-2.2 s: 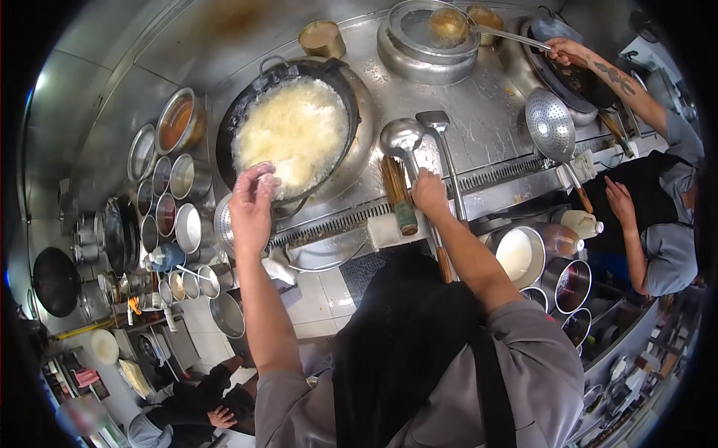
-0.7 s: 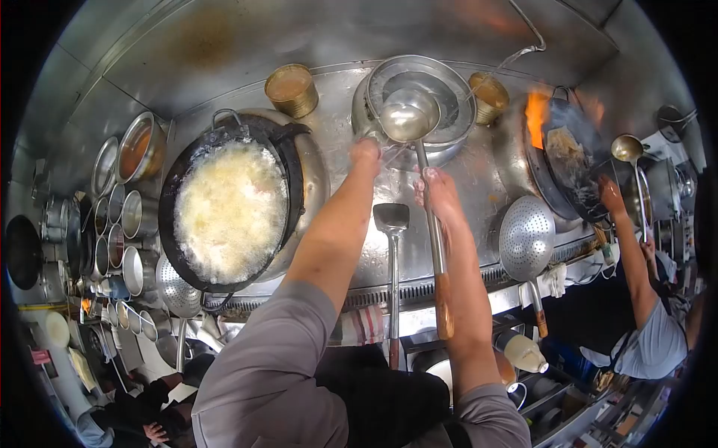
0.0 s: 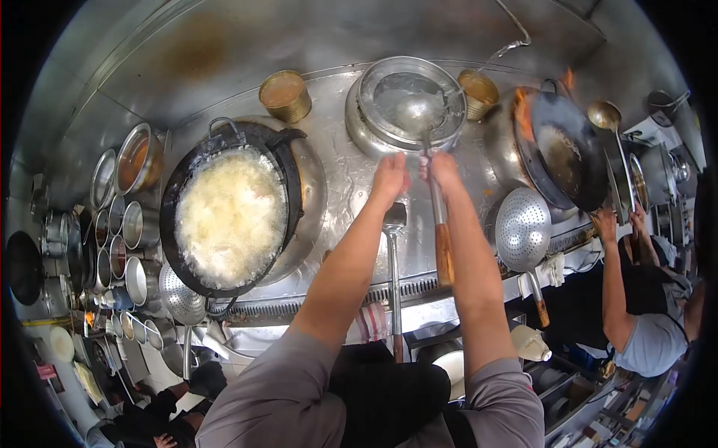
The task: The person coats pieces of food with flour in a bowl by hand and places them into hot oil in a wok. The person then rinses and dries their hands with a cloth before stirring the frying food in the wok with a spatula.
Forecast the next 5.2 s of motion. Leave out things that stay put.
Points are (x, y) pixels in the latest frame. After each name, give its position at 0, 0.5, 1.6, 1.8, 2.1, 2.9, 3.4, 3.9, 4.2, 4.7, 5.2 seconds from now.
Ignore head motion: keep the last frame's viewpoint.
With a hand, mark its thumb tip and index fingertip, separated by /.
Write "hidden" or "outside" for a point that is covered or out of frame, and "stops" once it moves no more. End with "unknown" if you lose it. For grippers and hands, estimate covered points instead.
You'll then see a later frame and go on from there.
steel ladle with wooden handle: (431, 168) (411, 205) (355, 254) (368, 257) (365, 282) (366, 288) stops
white towel with red stripes: hidden hidden hidden hidden hidden (264, 380) (241, 368) (278, 374) (278, 376) (296, 368) (276, 347)
left hand: (402, 154)/(401, 163) (421, 255)/(410, 253) (359, 317)/(346, 290) (368, 315)/(357, 291) (366, 337)/(361, 322) (261, 363)/(267, 362) (247, 358)/(248, 358) (278, 356)/(277, 351) (281, 371)/(290, 368) (286, 357)/(297, 352) (218, 352)/(210, 346)
right hand: (429, 150)/(420, 156) (447, 182)/(441, 184) (406, 299)/(407, 288) (406, 327)/(407, 314) (388, 357)/(385, 348) (267, 394)/(261, 390) (270, 372)/(274, 362) (283, 366)/(276, 360) (275, 359)/(281, 358) (279, 389)/(282, 378) (385, 352)/(402, 331)

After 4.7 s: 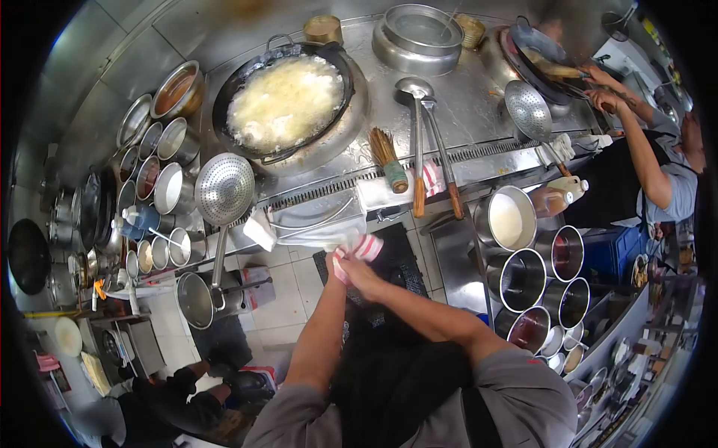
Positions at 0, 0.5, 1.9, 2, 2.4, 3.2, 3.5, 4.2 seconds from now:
long metal spatula: (441, 151) (441, 150) (355, 111) (353, 108) (317, 98) (305, 72) (282, 107) (359, 104)
white towel with red stripes: (351, 249) (327, 232) hidden hidden hidden hidden hidden hidden
folded white cloth: (260, 230) (260, 230) (268, 161) (272, 160) (273, 161) (269, 162) stops
left hand: (337, 245)/(349, 238) (259, 245)/(248, 246) (259, 153)/(258, 159) (265, 152)/(263, 163) (269, 153)/(266, 166) (265, 153)/(265, 167) (265, 155)/(267, 166) (264, 154)/(274, 157)
right hand: (339, 256)/(338, 255) (445, 201)/(456, 174) (377, 127)/(366, 107) (375, 123)/(364, 104) (352, 110)/(339, 94) (349, 83)/(329, 64) (317, 123)/(300, 107) (426, 121)/(400, 101)

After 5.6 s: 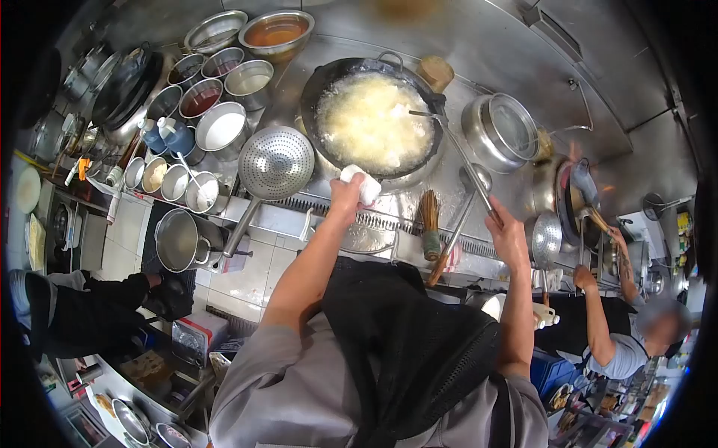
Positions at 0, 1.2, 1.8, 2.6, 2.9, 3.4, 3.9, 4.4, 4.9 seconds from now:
long metal spatula: (463, 160) (443, 141) (404, 130) (466, 191) (446, 197) (422, 185) (414, 165) (407, 145) (400, 132)
folded white cloth: (362, 184) (347, 181) (348, 177) (350, 178) stops
left hand: (364, 175)/(352, 178) (349, 171)/(353, 172) (342, 165)/(346, 167) (346, 166)/(352, 171) (347, 166)/(353, 170) stops
right hand: (492, 221)/(495, 199) (460, 167)/(455, 164) (427, 160)/(426, 147) (509, 253)/(511, 227) (491, 248)/(489, 225) (446, 236)/(449, 214) (434, 214)/(437, 194) (421, 189)/(427, 175) (415, 174)/(420, 152)

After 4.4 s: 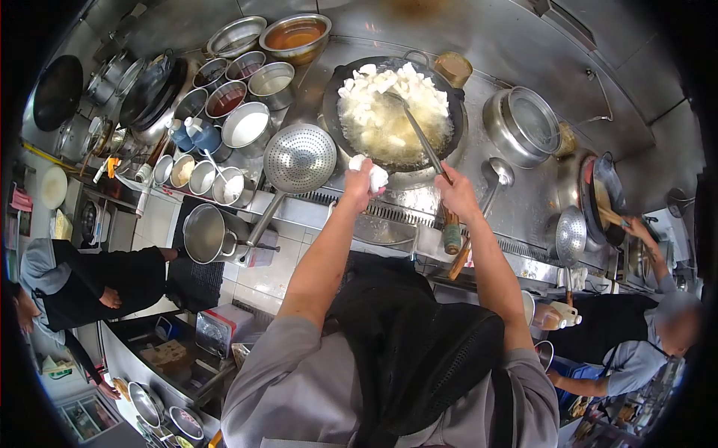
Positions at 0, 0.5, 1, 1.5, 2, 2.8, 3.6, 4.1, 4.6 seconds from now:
long metal spatula: (422, 137) (413, 123) (415, 157) (477, 146) (438, 132) (425, 151) (473, 173) (439, 167) (441, 139)
right hand: (437, 180)/(443, 166) (429, 164)/(434, 142) (452, 212)/(448, 186) (484, 185)/(491, 173) (457, 153)/(454, 155) (459, 211)/(463, 187) (512, 235)/(512, 212) (470, 224)/(473, 203) (462, 193)/(469, 176)

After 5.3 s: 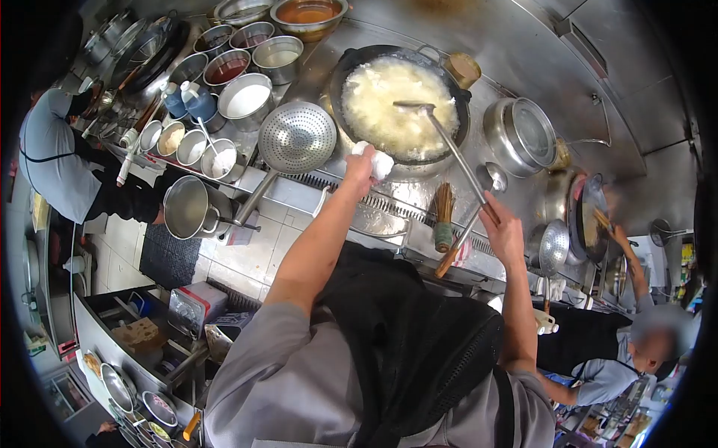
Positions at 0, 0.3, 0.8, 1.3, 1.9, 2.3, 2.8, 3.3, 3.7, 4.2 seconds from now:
long metal spatula: (454, 150) (475, 125) (418, 111) (429, 142) (476, 188) (464, 191) (444, 169) (439, 151) (429, 134) (455, 143)
right hand: (483, 214)/(488, 193) (487, 169)/(494, 158) (431, 148)/(435, 130) (458, 201)/(458, 178) (506, 258)/(511, 236) (494, 242)/(495, 217) (460, 218)/(464, 195) (453, 199)/(457, 178) (445, 182)/(448, 163) (474, 203)/(479, 190)

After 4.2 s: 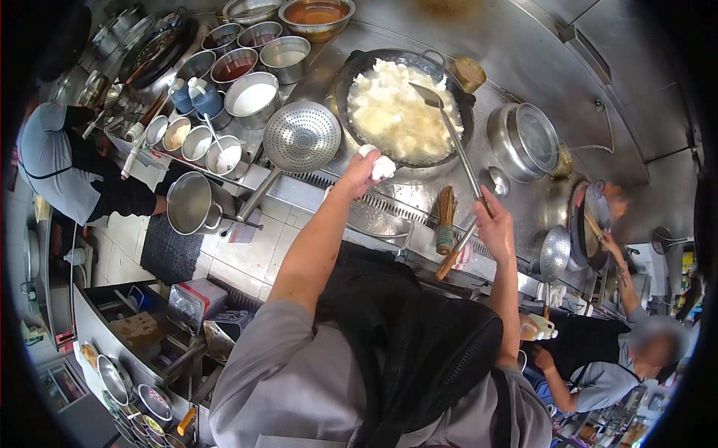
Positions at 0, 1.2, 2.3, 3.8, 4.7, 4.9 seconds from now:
long metal spatula: (458, 146) (451, 163) (446, 149) (434, 129) (440, 169) (446, 169)
right hand: (475, 205)/(481, 192) (488, 232)/(489, 211) (485, 209)/(482, 184) (453, 145)/(448, 152) (459, 236)/(466, 213) (472, 247)/(479, 223)

